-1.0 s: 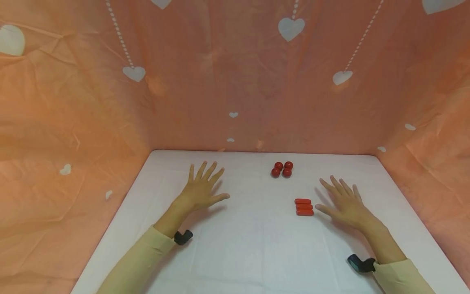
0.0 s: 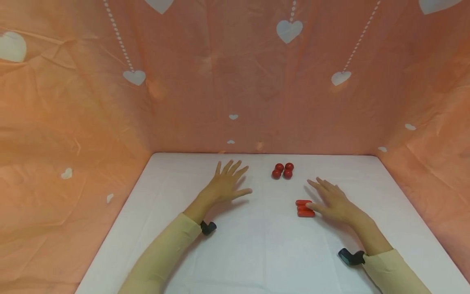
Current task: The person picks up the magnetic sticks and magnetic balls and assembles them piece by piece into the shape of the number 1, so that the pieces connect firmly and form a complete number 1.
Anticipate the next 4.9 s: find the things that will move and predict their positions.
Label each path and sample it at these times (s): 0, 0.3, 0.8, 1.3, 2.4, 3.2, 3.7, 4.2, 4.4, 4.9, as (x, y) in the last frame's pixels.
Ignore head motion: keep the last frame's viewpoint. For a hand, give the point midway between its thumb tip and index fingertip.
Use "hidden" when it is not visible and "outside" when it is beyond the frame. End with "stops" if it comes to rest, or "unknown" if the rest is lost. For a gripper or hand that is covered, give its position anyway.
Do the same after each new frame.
red magnetic ball: (276, 174) (276, 174) (276, 174) (276, 174) (276, 174) (277, 175) (277, 175) (273, 176) (271, 176) (266, 177)
red magnetic stick: (303, 203) (303, 203) (303, 203) (303, 203) (303, 203) (303, 197) (301, 192) (300, 186) (299, 184) (293, 185)
right hand: (305, 194) (304, 195) (303, 197) (301, 199) (304, 203) (302, 199) (300, 194) (299, 185) (297, 186) (291, 186)

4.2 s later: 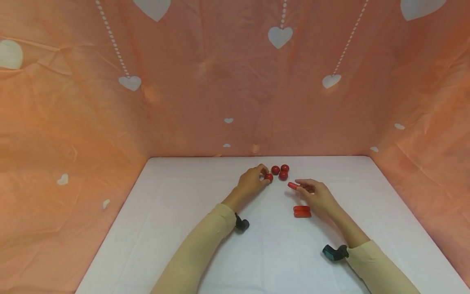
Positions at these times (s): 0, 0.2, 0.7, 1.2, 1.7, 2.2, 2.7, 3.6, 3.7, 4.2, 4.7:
red magnetic ball: (269, 178) (267, 177) (262, 178) (259, 180) (257, 180) (256, 180) (257, 180) (257, 181) (257, 181) (253, 180) (252, 181)
red magnetic stick: (295, 187) (294, 185) (288, 186) (282, 188) (275, 192) (270, 193) (264, 194) (261, 190) stops
left hand: (266, 177) (265, 177) (260, 179) (258, 180) (254, 180) (254, 180) (254, 180) (254, 180) (254, 180) (251, 181) (250, 181)
right hand: (294, 186) (293, 187) (287, 187) (280, 190) (273, 194) (267, 197) (262, 196) (260, 193) (260, 193) (260, 193) (266, 190)

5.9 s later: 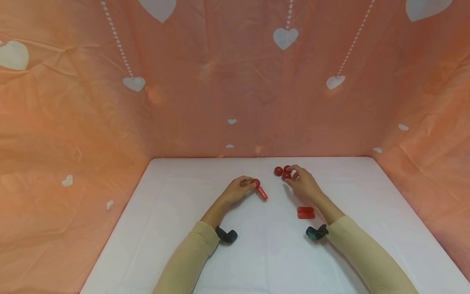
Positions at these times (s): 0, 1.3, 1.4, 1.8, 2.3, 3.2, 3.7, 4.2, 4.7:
red magnetic ball: (286, 176) (287, 180) (287, 180) (283, 180) (277, 183) (270, 191) (269, 194) stops
right hand: (283, 176) (284, 180) (284, 181) (281, 181) (275, 183) (268, 192) (267, 196) stops

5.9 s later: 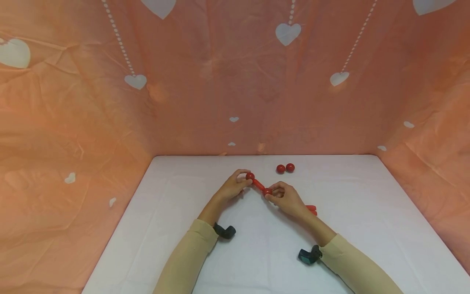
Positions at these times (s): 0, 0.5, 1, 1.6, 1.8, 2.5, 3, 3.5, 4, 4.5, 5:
left hand: (249, 176) (253, 180) (255, 185) (256, 188) stops
right hand: (265, 194) (266, 194) (264, 193) (261, 194) (261, 194) (260, 193) (260, 193) (261, 193) (270, 189) (285, 192) (298, 200)

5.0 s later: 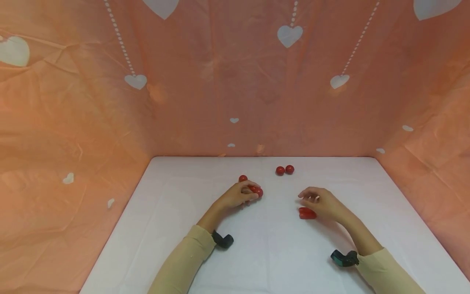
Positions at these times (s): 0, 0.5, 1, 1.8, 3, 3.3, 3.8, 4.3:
red magnetic stick: (306, 210) (306, 210) (306, 210) (305, 206) (288, 197) (282, 198) (275, 200) (269, 201)
right hand: (298, 201) (304, 208) (306, 211) (304, 208) (286, 198) (280, 201) (273, 203) (267, 203)

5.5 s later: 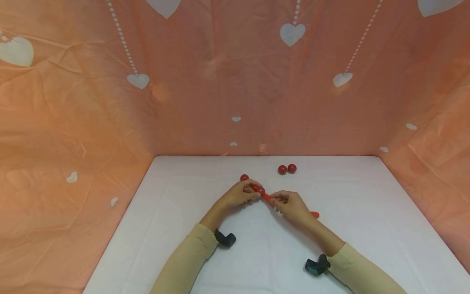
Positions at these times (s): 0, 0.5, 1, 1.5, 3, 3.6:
right hand: (268, 201) (272, 195) (280, 185) (288, 175) (290, 168) (290, 169)

